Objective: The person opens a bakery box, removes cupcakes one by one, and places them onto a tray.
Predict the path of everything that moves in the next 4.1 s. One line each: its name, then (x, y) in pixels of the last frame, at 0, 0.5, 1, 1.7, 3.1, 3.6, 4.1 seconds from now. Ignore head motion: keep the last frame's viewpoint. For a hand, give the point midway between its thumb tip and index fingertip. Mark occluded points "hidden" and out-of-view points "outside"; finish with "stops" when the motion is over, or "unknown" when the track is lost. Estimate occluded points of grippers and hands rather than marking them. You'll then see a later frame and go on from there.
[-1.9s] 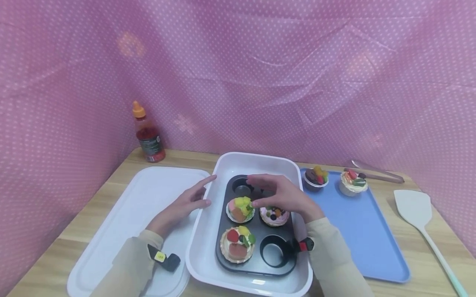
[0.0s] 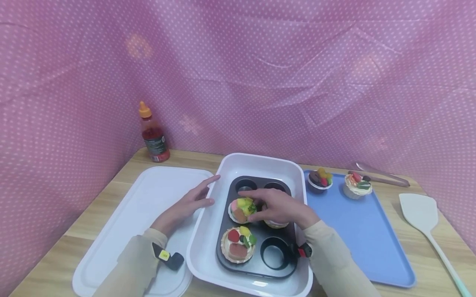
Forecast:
cupcake with yellow and pink fruit topping: (242, 210) (243, 209) (243, 209) (243, 209) (244, 203) (245, 200) (251, 189)
right hand: (240, 207) (240, 207) (240, 207) (241, 206) (242, 198) (244, 195) (250, 187)

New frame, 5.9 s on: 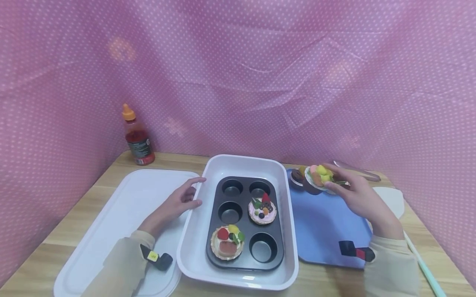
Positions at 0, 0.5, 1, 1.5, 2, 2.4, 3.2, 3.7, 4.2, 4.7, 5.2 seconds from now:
cupcake with yellow and pink fruit topping: (318, 177) (325, 182) (319, 187) (312, 195) (308, 199) stops
right hand: (319, 174) (327, 179) (319, 185) (310, 192) (307, 196) (306, 197) (305, 197) (308, 193) (305, 184) (282, 185) (265, 194)

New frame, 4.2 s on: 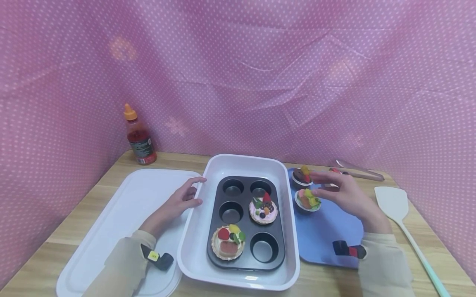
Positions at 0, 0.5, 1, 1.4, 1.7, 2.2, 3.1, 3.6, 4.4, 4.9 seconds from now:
right hand: (307, 184) (283, 185) (266, 194) (259, 199) (258, 201) (256, 204) (255, 209) stops

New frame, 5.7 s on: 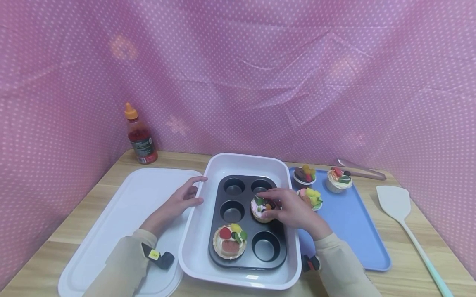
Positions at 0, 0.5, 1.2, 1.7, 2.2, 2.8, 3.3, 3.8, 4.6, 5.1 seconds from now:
pink frosted cupcake with berries: (264, 209) (264, 208) (264, 208) (264, 206) (264, 205) (280, 195) (298, 187) (307, 187) (323, 185) (334, 185)
right hand: (255, 206) (255, 206) (256, 206) (256, 203) (257, 201) (277, 189) (294, 183) (305, 181) (322, 180) (331, 179)

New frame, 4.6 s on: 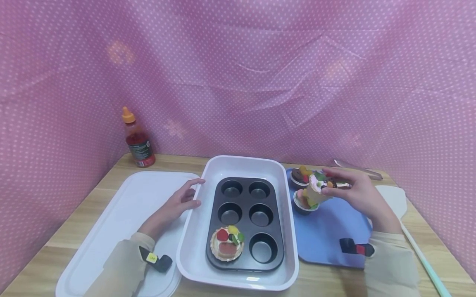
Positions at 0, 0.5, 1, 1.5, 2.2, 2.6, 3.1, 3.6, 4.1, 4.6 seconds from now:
pink frosted cupcake with berries: (319, 186) (330, 185) (336, 186) (337, 188) (338, 191) (339, 192) (340, 193) (341, 194) (343, 197) (343, 201)
right hand: (318, 180) (327, 180) (330, 179) (333, 182) (332, 184) (333, 185) (335, 186) (336, 187) (337, 189) (338, 193)

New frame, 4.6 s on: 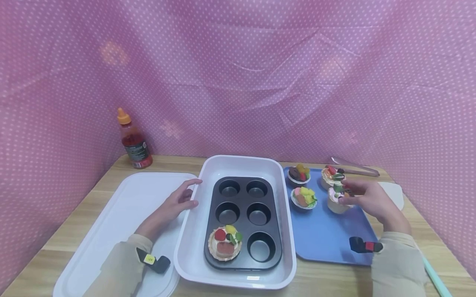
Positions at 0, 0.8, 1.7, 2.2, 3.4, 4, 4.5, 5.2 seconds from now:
right hand: (335, 190) (338, 193) (341, 181) (325, 176) (243, 203) (251, 195) (245, 197) (223, 226)

